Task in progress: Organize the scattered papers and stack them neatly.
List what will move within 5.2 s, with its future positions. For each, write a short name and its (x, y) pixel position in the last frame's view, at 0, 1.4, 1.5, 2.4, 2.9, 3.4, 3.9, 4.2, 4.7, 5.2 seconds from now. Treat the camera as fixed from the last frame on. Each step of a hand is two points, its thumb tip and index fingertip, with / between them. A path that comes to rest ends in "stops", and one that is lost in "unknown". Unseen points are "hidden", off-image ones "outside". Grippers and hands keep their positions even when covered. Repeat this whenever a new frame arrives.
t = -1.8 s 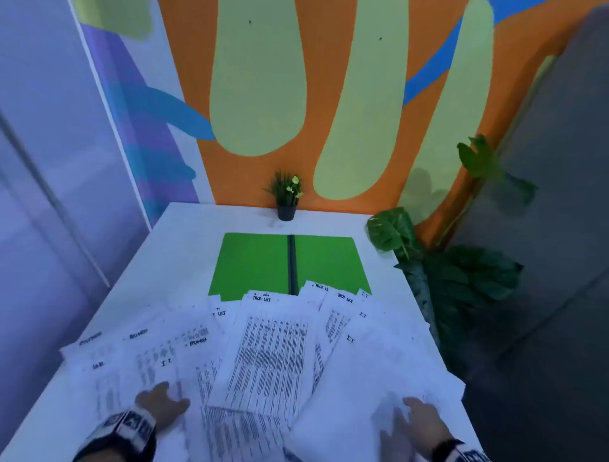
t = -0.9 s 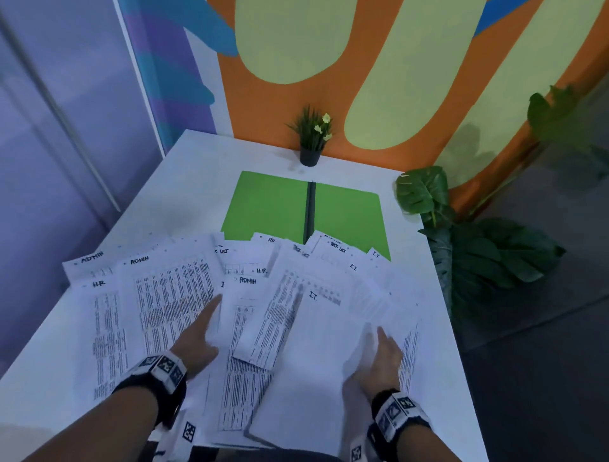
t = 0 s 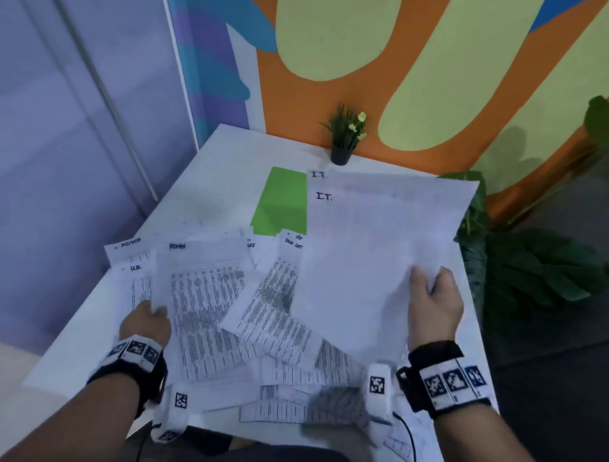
stack of white printed papers: (371, 267) (355, 321) (342, 321) (313, 357) (327, 358) (338, 356) (315, 340) (295, 341) (304, 351) (301, 356)
left hand: (160, 310)/(153, 312) (171, 272)/(173, 271) (204, 279)/(207, 278) (165, 329)/(130, 307) (141, 274)/(146, 275) (234, 267)/(228, 273) (292, 343)/(279, 335) (264, 346)/(252, 315) (264, 341)/(258, 334) (260, 342)/(254, 307)
right hand: (415, 270)/(425, 295) (408, 315)/(406, 308) (395, 314)/(387, 309) (357, 369)/(363, 349) (383, 355)/(378, 349) (396, 366)/(396, 369) (370, 368)/(360, 363) (399, 351)/(406, 345) (413, 369)/(416, 376) (445, 323)/(440, 311)

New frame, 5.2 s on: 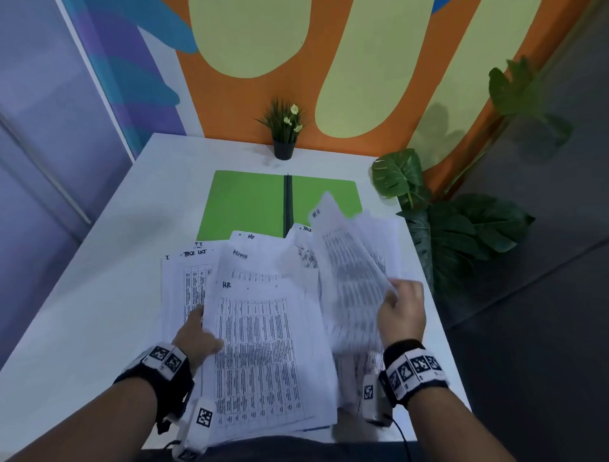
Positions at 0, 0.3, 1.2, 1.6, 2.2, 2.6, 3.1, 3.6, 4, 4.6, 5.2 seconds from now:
stack of white printed papers: (266, 352) (273, 348) (288, 246) (278, 304) (269, 311) (274, 308) (281, 294) (283, 296) (291, 297) (254, 290) (266, 339)
left hand: (222, 347)/(212, 314) (233, 320)/(212, 326) (244, 280)/(239, 261) (245, 311)/(233, 277) (233, 270)/(222, 258) (221, 259)/(201, 243) (219, 307)/(222, 273) (233, 293)/(234, 281) (253, 303)/(248, 288) (217, 304)/(215, 305) (238, 344)/(219, 336)
right hand: (391, 292)/(385, 282) (380, 258)/(378, 239) (336, 287)/(348, 246) (326, 316)/(330, 273) (320, 328)/(316, 302) (315, 330)/(318, 289) (316, 307)/(326, 283) (313, 316)/(321, 292) (309, 316)/(317, 309) (349, 316)/(342, 310) (305, 353)/(310, 353)

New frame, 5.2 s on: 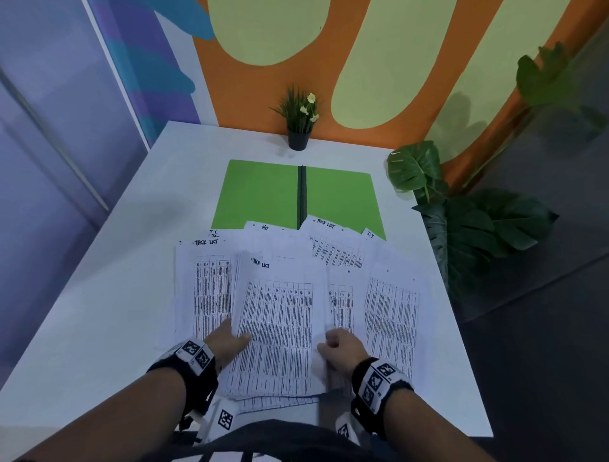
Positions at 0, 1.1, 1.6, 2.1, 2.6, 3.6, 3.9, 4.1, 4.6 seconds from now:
stack of white printed papers: (279, 329) (304, 277) (283, 293) (286, 283) (247, 291) (244, 283) (331, 307) (383, 326) (410, 333)
stack of task list papers: (214, 291) (214, 291) (214, 291) (214, 291) (327, 323) (173, 291) (214, 300) (231, 306) (248, 316)
left hand: (252, 333)/(232, 325) (251, 293)/(253, 287) (236, 308)/(243, 283) (256, 296)/(256, 289) (208, 299)/(212, 300) (215, 297)/(214, 289) (244, 301)/(216, 280) (210, 321)/(185, 296) (246, 333)/(234, 304)
right hand: (318, 344)/(323, 345) (329, 302)/(343, 274) (333, 314)/(334, 274) (314, 295)/(318, 285) (377, 323)/(382, 309) (297, 295)/(307, 280) (374, 313)/(372, 310) (425, 336)/(422, 332) (383, 327)/(380, 310)

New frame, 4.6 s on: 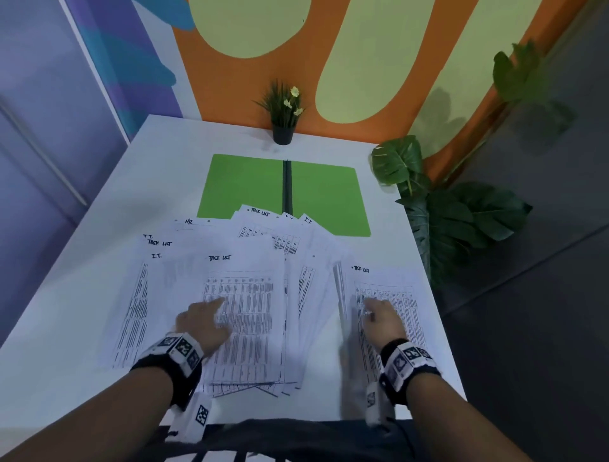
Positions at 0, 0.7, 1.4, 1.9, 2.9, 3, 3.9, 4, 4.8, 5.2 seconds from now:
stack of white printed papers: (390, 319) (376, 317) stops
stack of task list papers: (233, 310) (255, 326) (266, 333) (262, 326) (254, 298) (257, 271) (264, 267) (265, 268) (254, 266) (257, 264)
left hand: (231, 327)/(220, 298) (213, 339)/(197, 299) (206, 329)/(201, 286) (204, 317)/(207, 302) (206, 294)/(210, 273) (209, 277)/(209, 258) (217, 282)/(216, 248) (216, 272)/(216, 248) (208, 228)/(185, 220) (223, 264)/(180, 229)
right hand: (367, 316)/(364, 300) (299, 317)/(310, 300) (313, 324)/(322, 317) (309, 312)/(321, 307) (295, 320)/(302, 293) (292, 304)/(301, 271) (307, 280)/(313, 242) (308, 279)/(313, 254) (306, 292)/(305, 271) (302, 286)/(306, 259)

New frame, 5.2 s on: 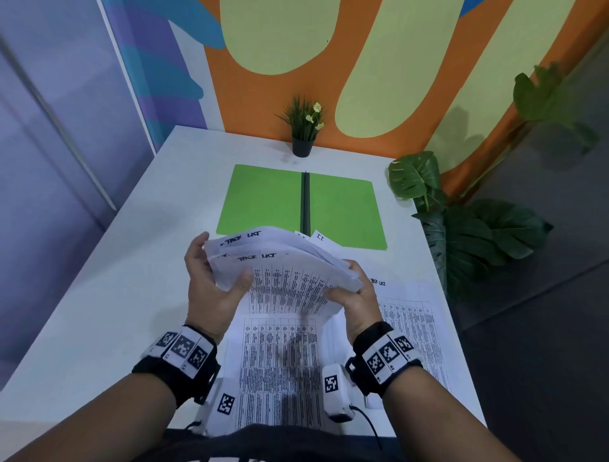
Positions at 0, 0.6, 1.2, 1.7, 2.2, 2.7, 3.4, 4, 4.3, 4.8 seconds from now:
stack of task list papers: (284, 273) (292, 279) (281, 257) (277, 278) (278, 327) (279, 346) (250, 300) (284, 340) (293, 263) (291, 288)
left hand: (250, 272)/(212, 237) (246, 284)/(248, 260) (242, 251)/(232, 238) (238, 271)/(236, 269) (238, 294)/(229, 300) (223, 335)/(224, 321) (190, 292)/(191, 294) (241, 316)/(225, 304) (243, 282)/(244, 254) (263, 295)/(254, 277)
right hand: (325, 296)/(329, 270) (332, 292)/(340, 264) (321, 283)/(323, 273) (343, 280)/(342, 254) (314, 317)/(314, 312) (329, 336)/(329, 321) (348, 345)/(344, 333) (328, 327)/(328, 305) (334, 285)/(337, 267) (332, 310)/(341, 285)

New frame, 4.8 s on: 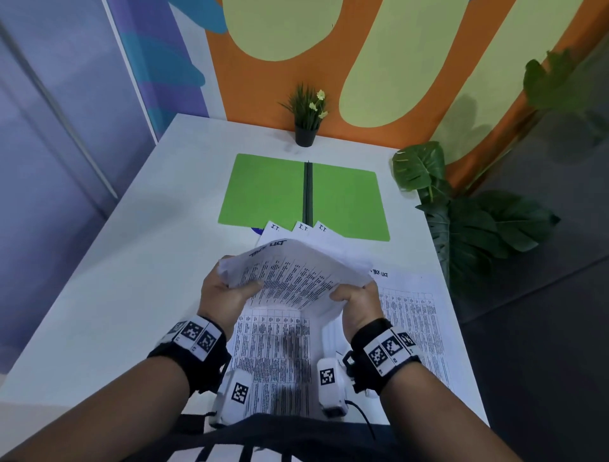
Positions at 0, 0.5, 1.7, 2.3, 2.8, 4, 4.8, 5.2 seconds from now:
stack of task list papers: (293, 276) (283, 251) (419, 315) stops
bunch of Admin and I.T. papers: (274, 357) (274, 357) (281, 326) (273, 329) (286, 304) (303, 259) (310, 261) (307, 266)
left hand: (265, 283)/(256, 265) (258, 252)/(246, 243) (227, 339)/(216, 319) (226, 317)/(217, 313) (248, 289)/(251, 270) (258, 276)/(244, 256) (251, 263)/(251, 244) (252, 240)/(250, 231)
right hand: (333, 300)/(343, 274) (330, 269)/(333, 258) (340, 317)/(338, 297) (315, 329)/(318, 306) (318, 309)/(339, 284) (327, 278)/(332, 258) (370, 243)/(367, 230) (365, 243)/(361, 233)

